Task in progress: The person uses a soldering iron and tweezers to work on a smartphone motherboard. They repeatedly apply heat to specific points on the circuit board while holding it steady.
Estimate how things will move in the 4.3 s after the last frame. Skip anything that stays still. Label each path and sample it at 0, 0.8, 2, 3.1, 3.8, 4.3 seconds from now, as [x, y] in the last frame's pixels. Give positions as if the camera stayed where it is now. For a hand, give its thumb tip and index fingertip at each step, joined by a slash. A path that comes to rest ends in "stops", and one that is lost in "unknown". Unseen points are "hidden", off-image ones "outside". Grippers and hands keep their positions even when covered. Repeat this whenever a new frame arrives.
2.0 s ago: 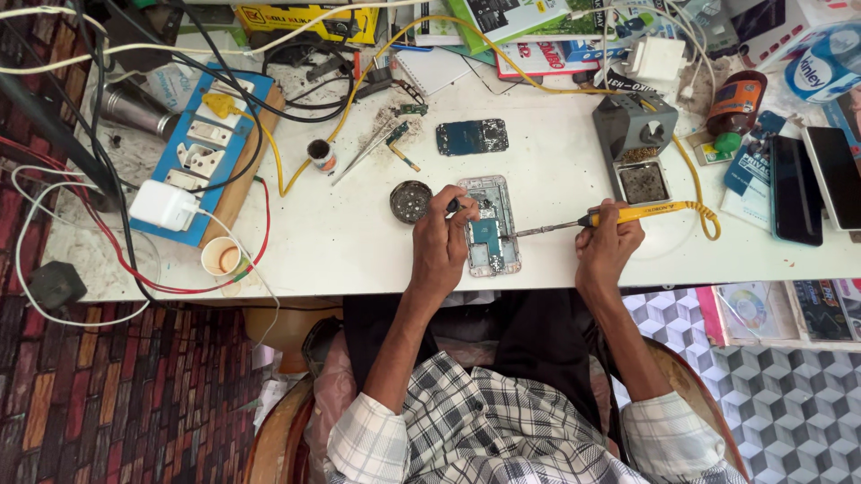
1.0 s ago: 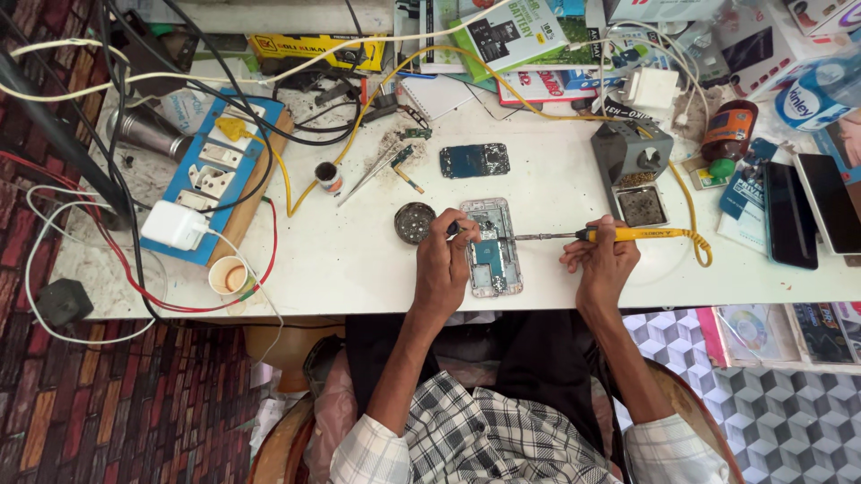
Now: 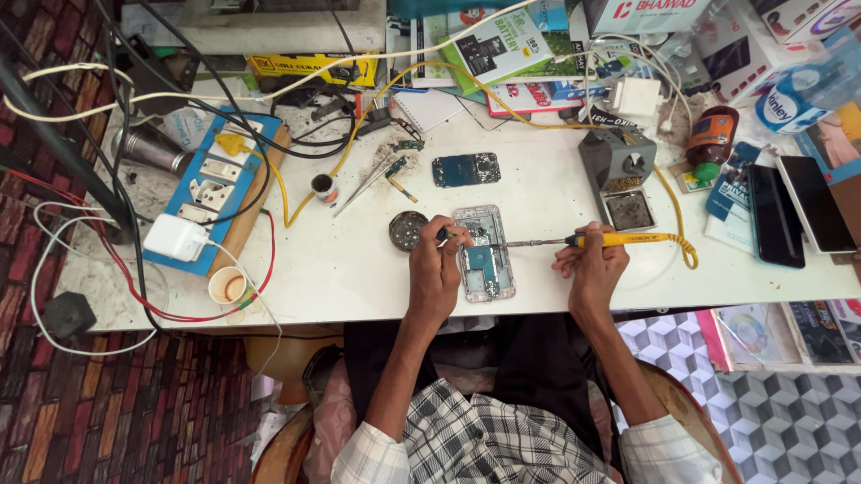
yellow soldering iron: [585, 241] [587, 244] [605, 242] [584, 245] stops
small black-handled screwdriver: [448, 235] [455, 219] [448, 219] stops
left hand: [456, 236]/[452, 219] [459, 215]/[454, 197] [455, 217]/[452, 201] [452, 220]/[447, 205] stops
right hand: [595, 223]/[579, 235] [595, 228]/[581, 237] [628, 226]/[609, 231] [597, 225]/[582, 240] stops

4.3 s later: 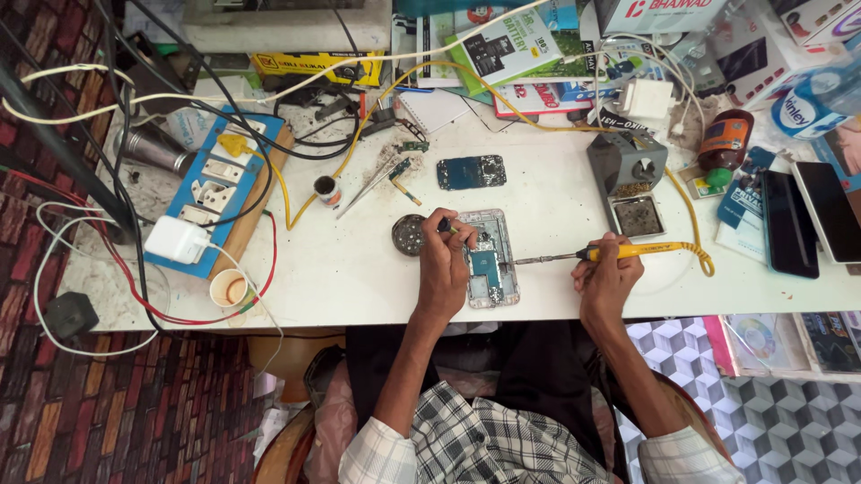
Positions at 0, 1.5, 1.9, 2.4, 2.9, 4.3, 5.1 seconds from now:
right hand: [610, 232]/[596, 250] [604, 238]/[595, 256] [609, 236]/[598, 253] [606, 234]/[593, 250] [620, 228]/[603, 233] [604, 237]/[599, 249] [604, 230]/[594, 246]

